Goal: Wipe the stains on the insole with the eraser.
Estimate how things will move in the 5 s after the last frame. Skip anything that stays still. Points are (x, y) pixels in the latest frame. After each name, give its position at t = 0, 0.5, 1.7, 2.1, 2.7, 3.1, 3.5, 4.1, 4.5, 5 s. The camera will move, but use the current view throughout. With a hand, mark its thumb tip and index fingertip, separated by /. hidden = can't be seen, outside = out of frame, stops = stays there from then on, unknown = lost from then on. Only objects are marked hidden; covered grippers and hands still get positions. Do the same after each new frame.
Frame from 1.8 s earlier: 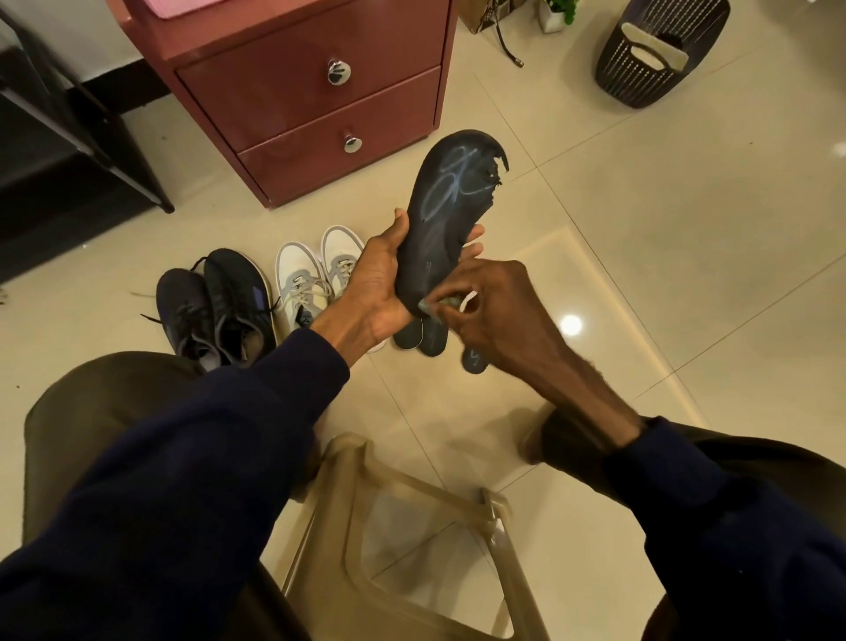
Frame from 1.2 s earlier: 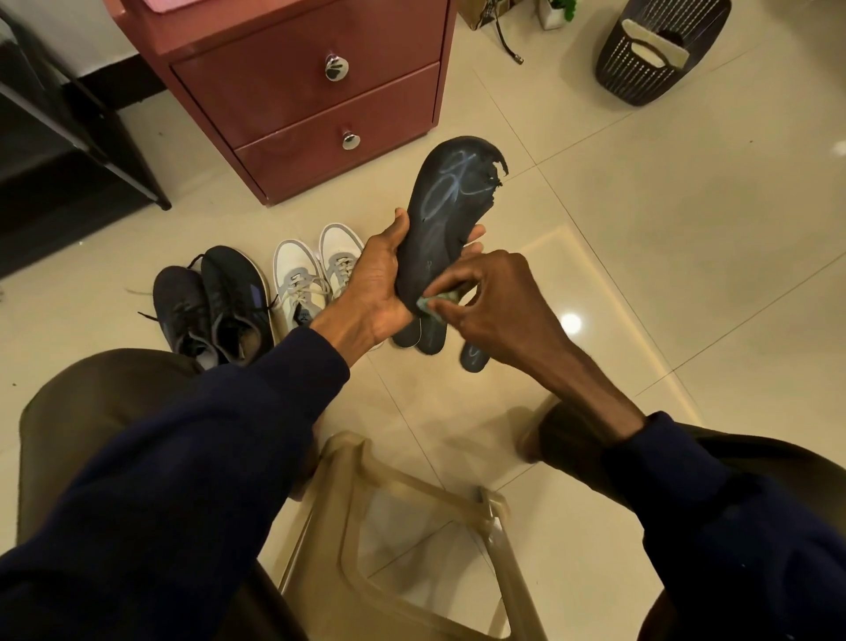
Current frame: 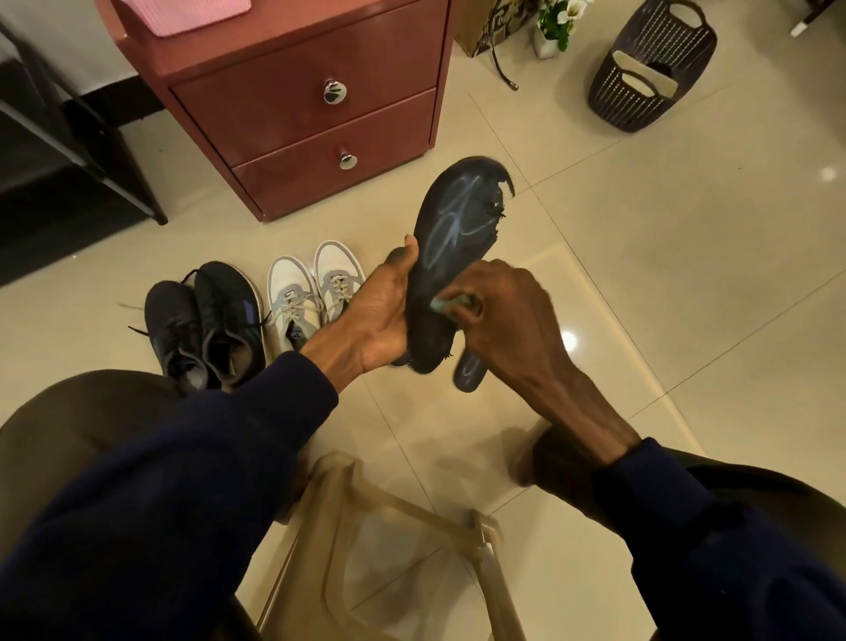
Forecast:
torn black insole: (449, 256) (457, 272) (451, 295) (447, 293) (444, 280) (431, 253) (414, 222) (415, 226) (445, 247) (428, 246)
small green eraser: (451, 304) (479, 274) (477, 279) (469, 285) (456, 293) (437, 305) (444, 301) (442, 308) (449, 294) (431, 317)
left hand: (421, 239)/(463, 255) (436, 263)/(469, 277) (440, 264)/(472, 294) (430, 260)/(463, 283) (421, 254)/(460, 277) (386, 228)/(449, 250) (368, 217)/(437, 231) (370, 214)/(435, 231) (405, 230)/(448, 250) (382, 225)/(444, 244)
right hand: (447, 307)/(443, 298) (468, 284)/(468, 270) (460, 290)/(456, 287) (454, 304)/(448, 302) (466, 312)/(467, 291) (436, 322)/(439, 303) (426, 318)/(433, 296) (431, 315)/(440, 295) (436, 305)/(438, 293) (425, 329)/(429, 314)

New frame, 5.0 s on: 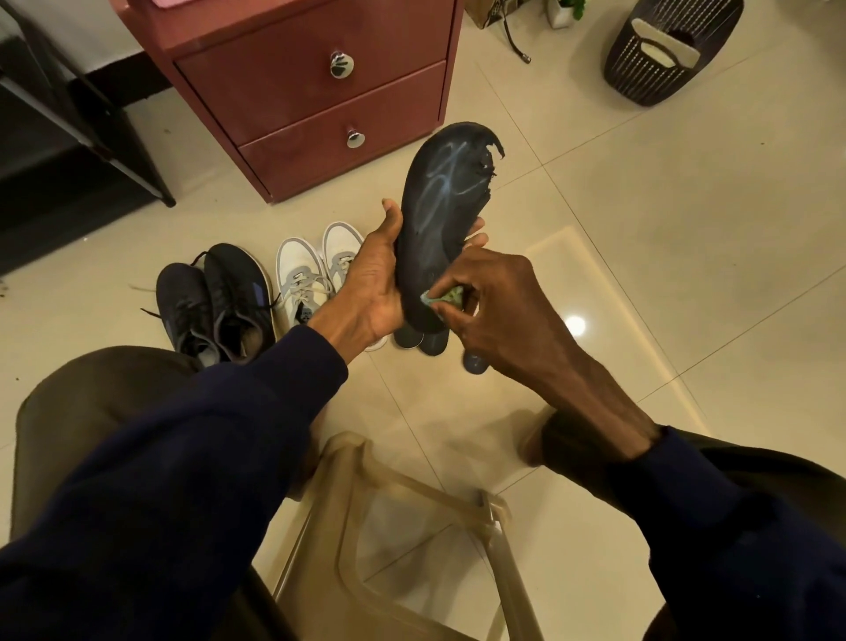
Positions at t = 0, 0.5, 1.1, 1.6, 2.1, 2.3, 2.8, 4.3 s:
torn black insole: (439, 223) (446, 224) (458, 244) (456, 278) (449, 290) (445, 282) (446, 293) (429, 332)
small green eraser: (443, 296) (460, 280) (457, 274) (495, 246) (476, 262) (457, 273) (498, 255) (447, 284)
left hand: (392, 202)/(456, 222) (402, 203)/(460, 227) (438, 223)/(464, 251) (450, 255)/(470, 268) (445, 248)/(474, 259) (440, 242)/(471, 256) (438, 241)/(471, 258) (440, 232)/(471, 258)
right hand: (436, 308)/(441, 292) (451, 301)/(452, 285) (463, 275)/(457, 265) (492, 249)/(490, 240) (462, 276)/(457, 266) (464, 272)/(460, 261) (494, 269)/(488, 254) (445, 299)/(440, 284)

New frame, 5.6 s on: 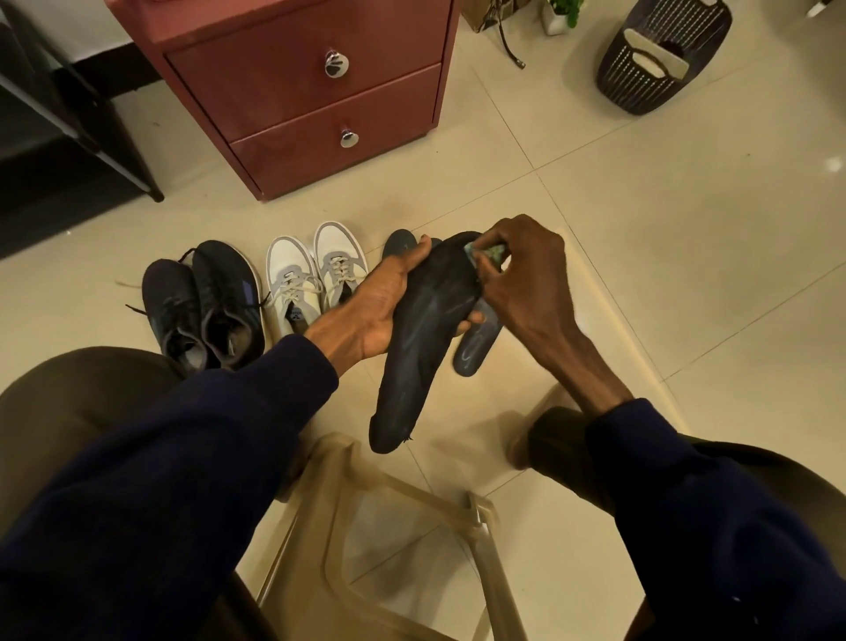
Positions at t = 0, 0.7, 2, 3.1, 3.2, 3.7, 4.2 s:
torn black insole: (426, 330) (422, 335) (439, 270) (449, 258) (438, 262) stops
small green eraser: (485, 252) (444, 274) (463, 214) (509, 186) (465, 212) (474, 195) (504, 181)
left hand: (436, 240)/(467, 269) (430, 236)/(465, 267) (444, 181)/(473, 212) (457, 179)/(478, 199) (453, 177)/(471, 198) (447, 180)/(468, 207) (446, 190)/(474, 221)
right hand: (475, 255)/(473, 251) (441, 276)/(439, 267) (461, 223)/(454, 203) (493, 203)/(495, 189) (464, 228)/(463, 212) (472, 191)/(474, 180) (494, 181)/(493, 172)

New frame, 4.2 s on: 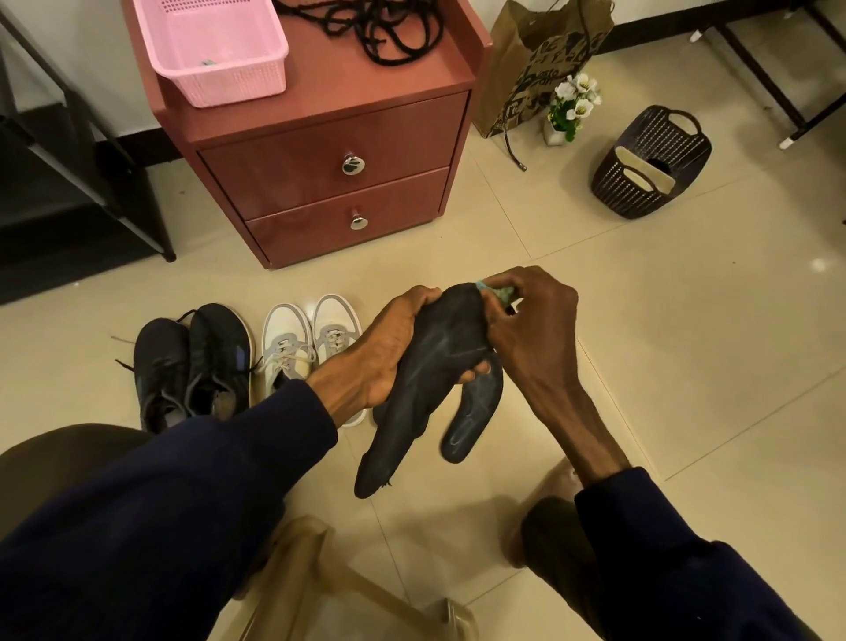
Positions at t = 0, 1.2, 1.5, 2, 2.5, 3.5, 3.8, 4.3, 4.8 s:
torn black insole: (428, 370) (423, 370) (426, 367) (429, 370) (430, 364) (432, 373) (432, 375) (434, 381) (421, 388)
small green eraser: (497, 293) (464, 318) (463, 322) (489, 312) (476, 329) (500, 308) (502, 303) (496, 307) (450, 332)
left hand: (441, 298)/(466, 326) (434, 281)/(462, 316) (428, 280)/(455, 310) (431, 284)/(459, 315) (423, 274)/(451, 312) (438, 294)/(461, 325) (440, 298)/(468, 332) (442, 303)/(464, 336) (438, 305)/(459, 341)
right hand: (488, 292)/(487, 284) (455, 325)/(458, 314) (454, 329)/(461, 316) (476, 317)/(485, 307) (461, 334)/(470, 326) (484, 311)/(485, 301) (493, 300)/(496, 294) (479, 310)/(481, 301) (442, 337)/(442, 324)

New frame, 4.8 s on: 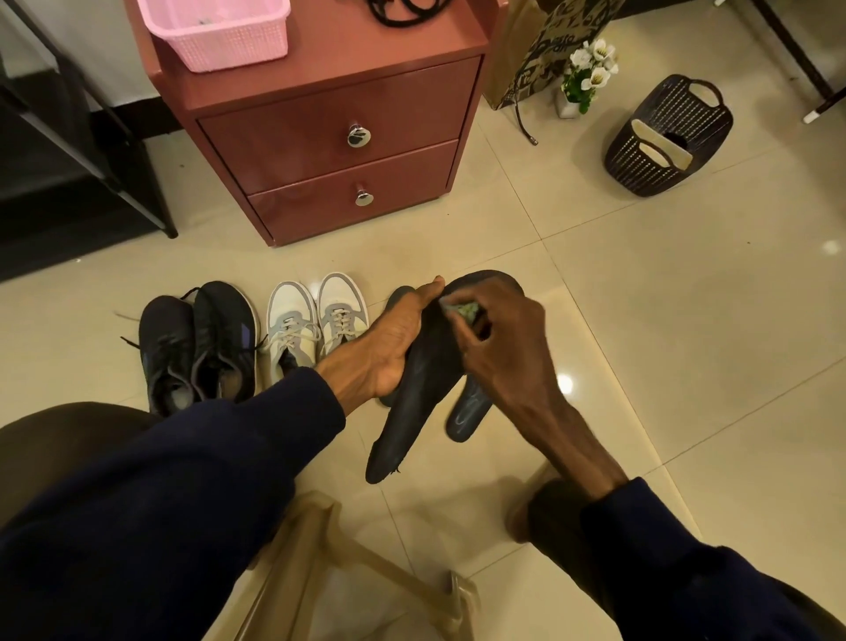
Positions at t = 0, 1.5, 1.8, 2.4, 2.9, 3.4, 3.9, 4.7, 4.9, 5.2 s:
torn black insole: (430, 367) (439, 343) (439, 339) (442, 330) (435, 328) (432, 334) (438, 329) (438, 348) (433, 355) (442, 354)
small green eraser: (460, 311) (491, 306) (475, 312) (505, 301) (485, 306) (462, 320) (470, 307) (479, 297) (460, 307) (500, 289)
left hand: (448, 283)/(469, 320) (449, 290)/(475, 312) (443, 290)/(472, 309) (442, 284)/(466, 305) (433, 279)/(457, 300) (435, 283)/(459, 303) (437, 284)/(462, 299) (433, 271)/(471, 304) (432, 273)/(468, 309) (438, 274)/(476, 312)
right hand: (452, 317)/(452, 303) (469, 312)/(472, 306) (462, 313)/(464, 309) (492, 311)/(496, 295) (474, 318)/(471, 301) (481, 325)/(465, 318) (488, 321)/(479, 299) (476, 302)/(478, 286) (449, 316)/(447, 301) (491, 295)/(494, 281)

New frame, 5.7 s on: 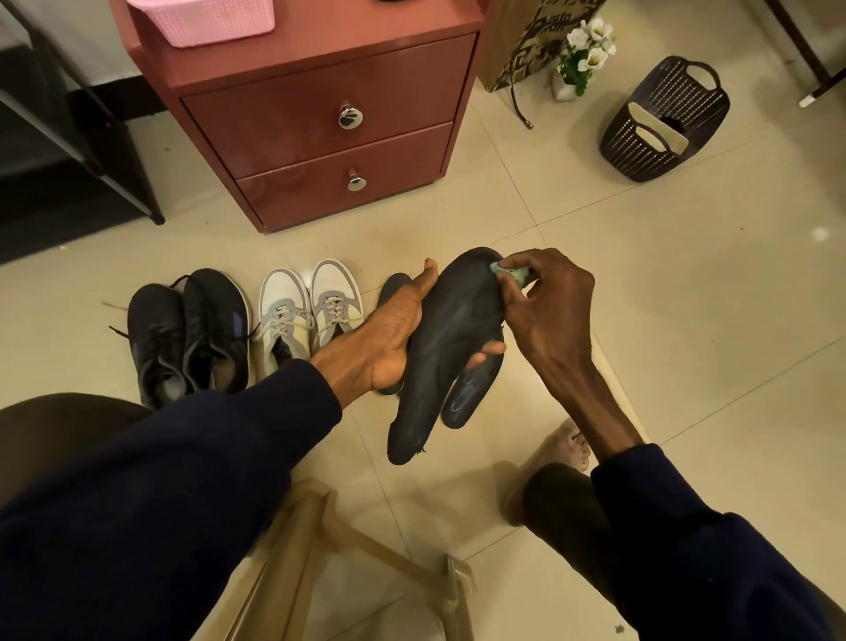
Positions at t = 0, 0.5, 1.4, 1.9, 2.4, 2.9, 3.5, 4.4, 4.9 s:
torn black insole: (444, 344) (441, 348) (419, 346) (440, 318) (455, 307) (455, 303) (453, 286) (431, 266) (451, 273)
small green eraser: (512, 274) (499, 272) (435, 318) (445, 320) (434, 330) (430, 344) (421, 343) (434, 334) (459, 307)
left hand: (434, 261)/(474, 302) (445, 268)/(478, 309) (424, 272)/(449, 297) (439, 278)/(460, 299) (444, 274)/(464, 301) (444, 274)/(457, 298) (425, 262)/(451, 289) (399, 245)/(450, 269) (427, 251)/(459, 269)
right hand: (495, 275)/(494, 267) (492, 268)/(491, 264) (425, 324)/(420, 309) (437, 323)/(433, 312) (430, 332)/(425, 322) (421, 347)/(418, 338) (417, 348)/(416, 334) (434, 339)/(440, 320) (454, 312)/(463, 298)

